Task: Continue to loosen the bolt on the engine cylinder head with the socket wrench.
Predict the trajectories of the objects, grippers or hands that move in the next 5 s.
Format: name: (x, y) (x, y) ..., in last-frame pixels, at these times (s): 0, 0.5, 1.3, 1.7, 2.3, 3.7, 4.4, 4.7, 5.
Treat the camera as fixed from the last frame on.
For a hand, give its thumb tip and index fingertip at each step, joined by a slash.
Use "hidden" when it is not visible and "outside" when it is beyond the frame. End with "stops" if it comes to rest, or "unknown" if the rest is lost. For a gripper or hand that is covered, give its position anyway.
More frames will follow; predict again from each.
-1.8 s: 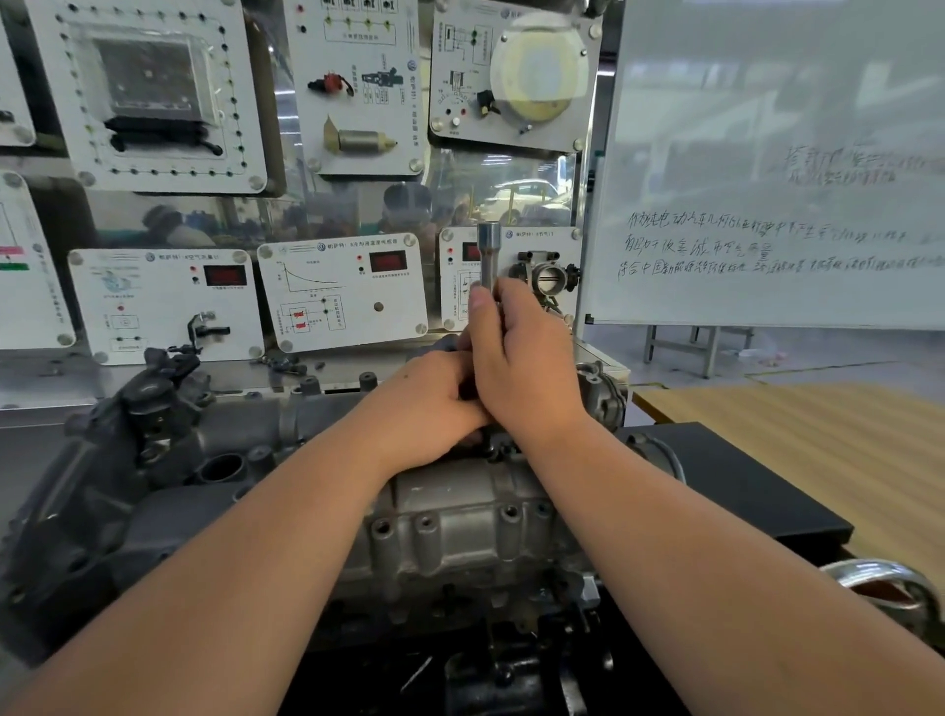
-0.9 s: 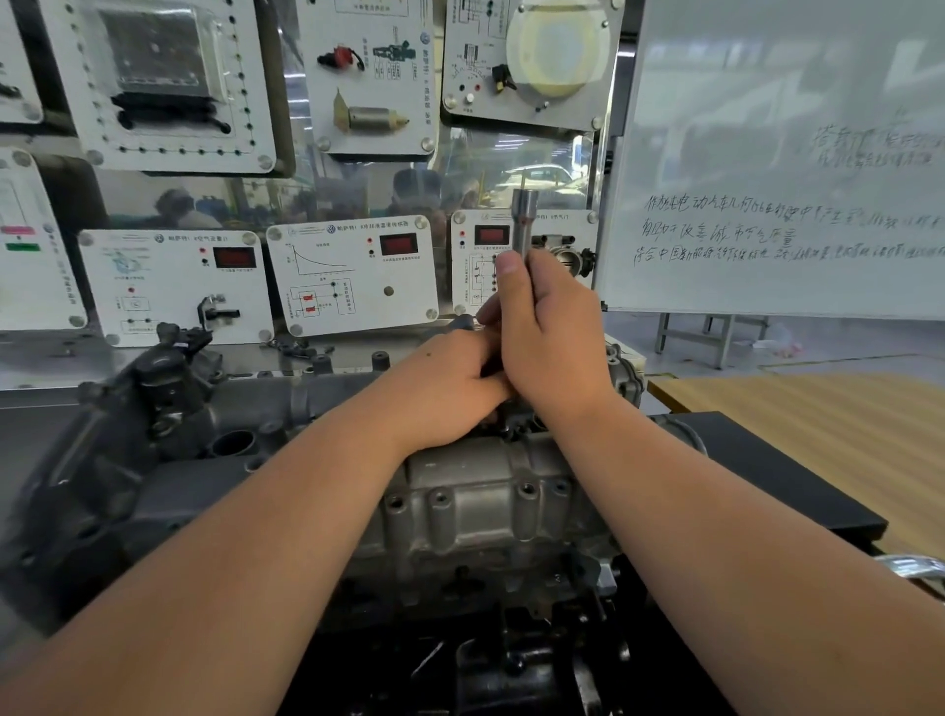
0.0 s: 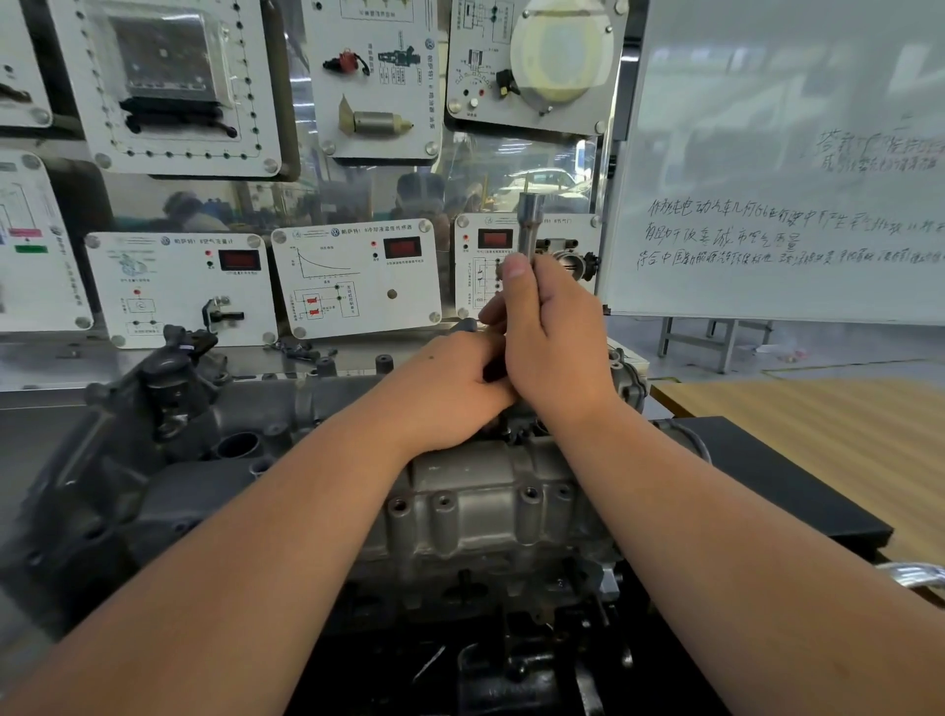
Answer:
right hand: (512, 259)/(501, 298) (506, 263)/(503, 257) (498, 260)/(501, 292) (484, 267)/(496, 284) (502, 264)/(499, 289) (500, 264)/(501, 281) (500, 254)/(502, 258) (521, 255)/(506, 282) (496, 260)/(511, 278)

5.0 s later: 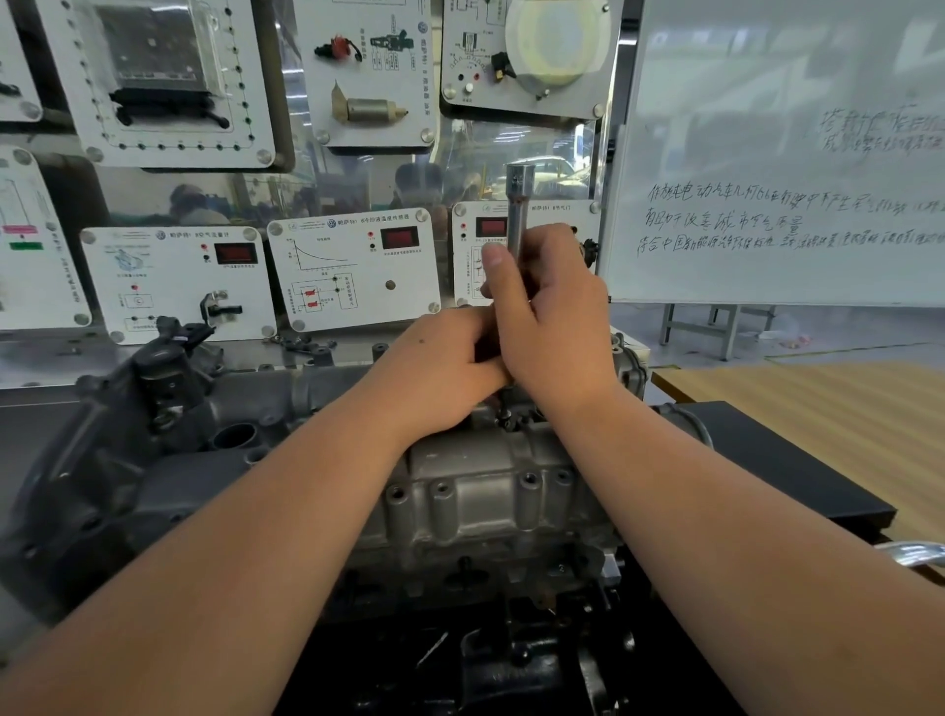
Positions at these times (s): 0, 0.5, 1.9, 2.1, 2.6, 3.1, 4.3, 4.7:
right hand: (491, 243)/(506, 261) (499, 244)/(501, 275) (489, 246)/(494, 277) (500, 250)/(491, 300) (501, 247)/(497, 286) (499, 247)/(499, 286) (487, 244)/(501, 235) (487, 244)/(504, 230)

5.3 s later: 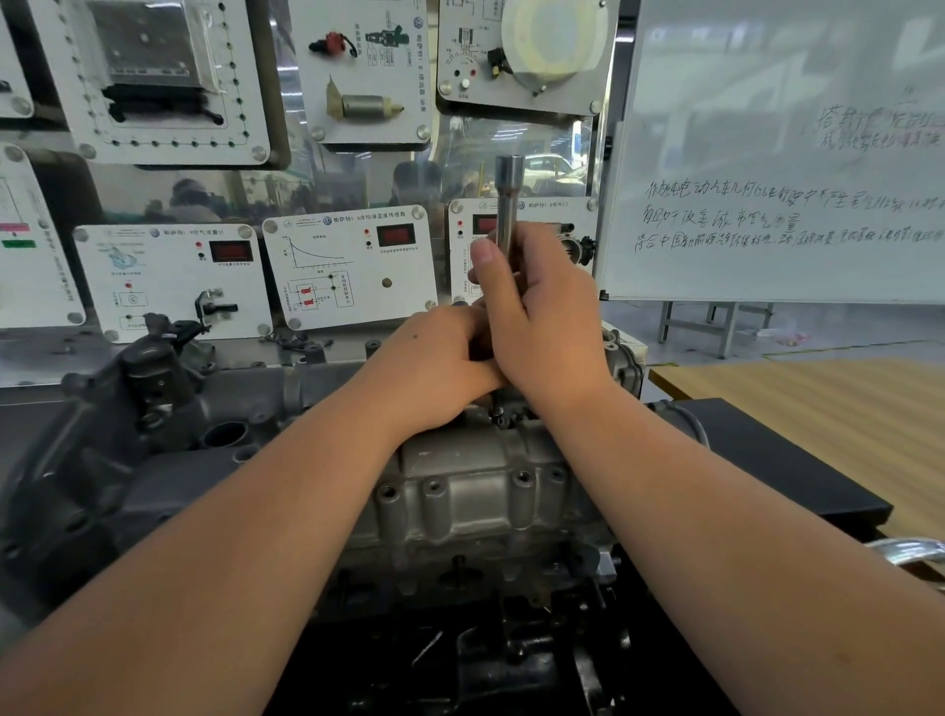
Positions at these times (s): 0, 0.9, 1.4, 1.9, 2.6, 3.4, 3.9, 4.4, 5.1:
left hand: (514, 362)/(521, 356) (509, 358)/(513, 355) (509, 361)/(520, 357) (506, 360)/(517, 359) (508, 359)/(515, 361) (504, 359)/(517, 359) (510, 359)/(528, 353) (508, 357)/(522, 352) (498, 350)/(516, 356)
right hand: (481, 240)/(491, 257) (479, 241)/(499, 226) (477, 243)/(495, 234) (488, 241)/(496, 241) (502, 235)/(493, 263) (510, 236)/(491, 262) (508, 236)/(497, 230) (496, 238)/(500, 221) (499, 243)/(487, 260)

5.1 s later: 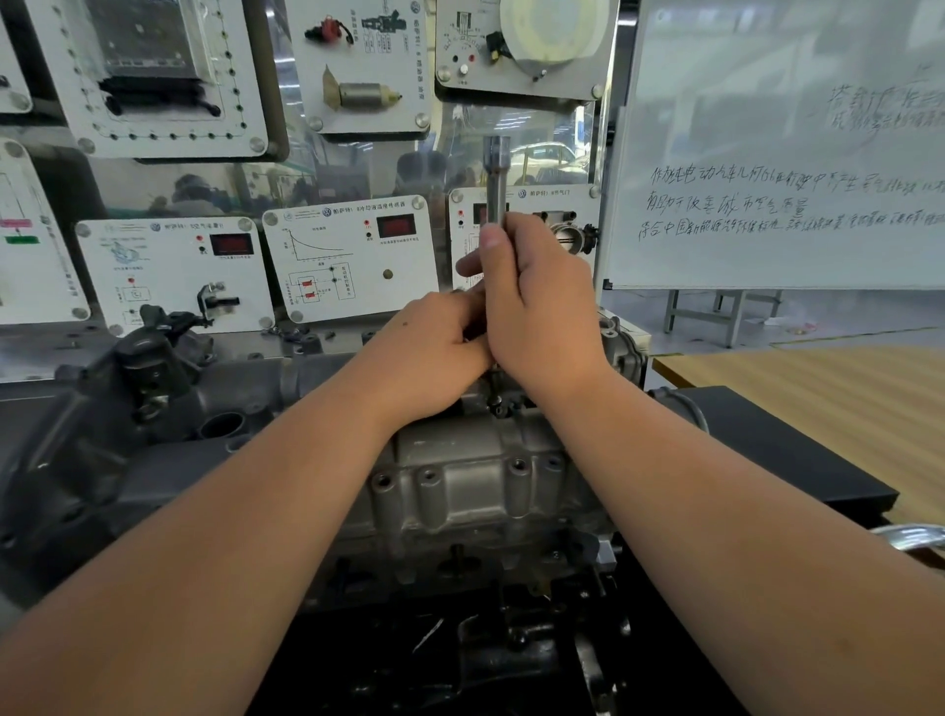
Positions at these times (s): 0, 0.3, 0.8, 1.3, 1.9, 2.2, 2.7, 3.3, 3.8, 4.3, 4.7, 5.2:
left hand: (495, 339)/(512, 344) (498, 344)/(507, 341) (499, 338)/(529, 336) (501, 342)/(536, 339) (501, 345)/(510, 337) (500, 341)/(514, 345) (496, 344)/(503, 345) (500, 340)/(519, 339) (498, 339)/(531, 341) (499, 348)/(512, 346) stops
right hand: (494, 229)/(483, 247) (477, 231)/(478, 238) (490, 230)/(481, 240) (485, 231)/(481, 245) (472, 235)/(488, 223) (478, 230)/(497, 209) (465, 235)/(482, 226) (490, 226)/(486, 233) (498, 229)/(488, 235) (477, 230)/(482, 239) (473, 236)/(476, 262) (467, 232)/(481, 217)

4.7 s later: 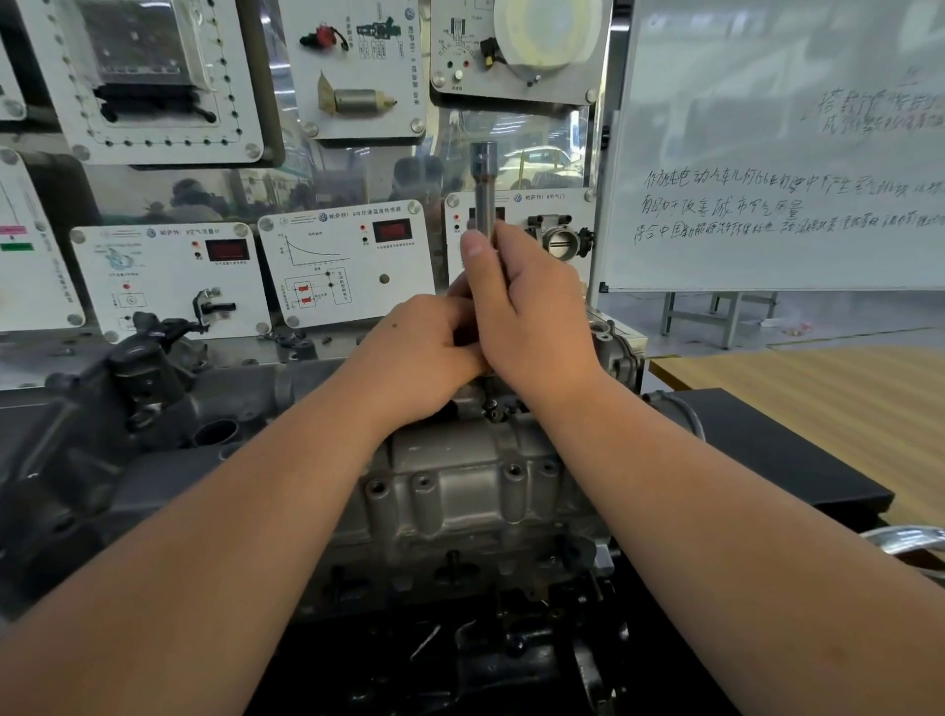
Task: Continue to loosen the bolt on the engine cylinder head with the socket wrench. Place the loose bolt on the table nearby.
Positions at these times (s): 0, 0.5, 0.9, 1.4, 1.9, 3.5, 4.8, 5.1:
chrome socket wrench extension: (486, 216) (481, 221) (497, 220) (495, 213) (476, 215) hidden hidden (420, 252)
left hand: (492, 347)/(501, 350) (495, 350)/(501, 355) (501, 341)/(524, 346) (499, 352)/(512, 347) (488, 331)/(507, 346) (517, 317)/(498, 359) (679, 428)/(644, 458) (475, 287)/(445, 343)
right hand: (467, 241)/(470, 267) (461, 237)/(475, 222) (476, 234)/(491, 211) (489, 231)/(472, 254) (480, 236)/(465, 260) outside outside (873, 517)/(878, 525)

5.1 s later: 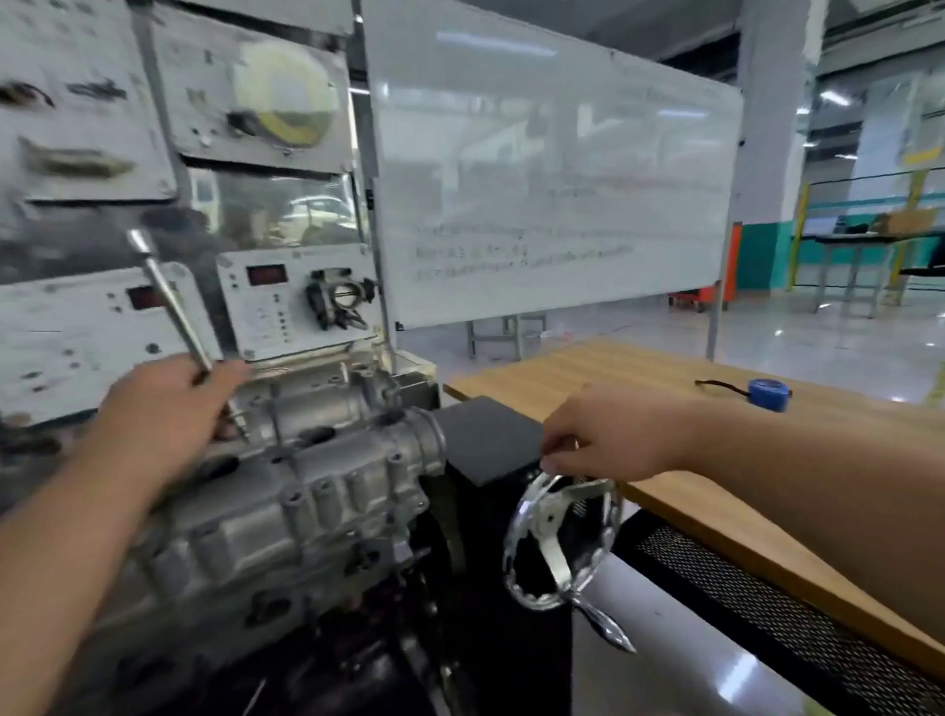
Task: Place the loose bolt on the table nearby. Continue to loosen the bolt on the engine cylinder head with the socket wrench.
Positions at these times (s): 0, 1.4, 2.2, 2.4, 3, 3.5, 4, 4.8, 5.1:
chrome socket wrench extension: (185, 328) (349, 331) (353, 328) (345, 285) (349, 301) (348, 297) (345, 296) (356, 298) (347, 293)
left hand: (246, 352)/(227, 405) (372, 379)/(355, 402) (375, 385)/(375, 392) (373, 384)/(371, 388) (370, 387)/(370, 388) (371, 384)/(385, 380) (368, 382)/(382, 378) (372, 387)/(373, 381) (366, 388)/(373, 384)
right hand: (541, 457)/(551, 462) (323, 273)/(317, 305) (331, 272)/(310, 289) (329, 287)/(324, 286) (323, 311)/(343, 322) (338, 306)/(345, 332) (341, 306)/(340, 302) (341, 303)/(345, 306) (333, 304)/(339, 284)

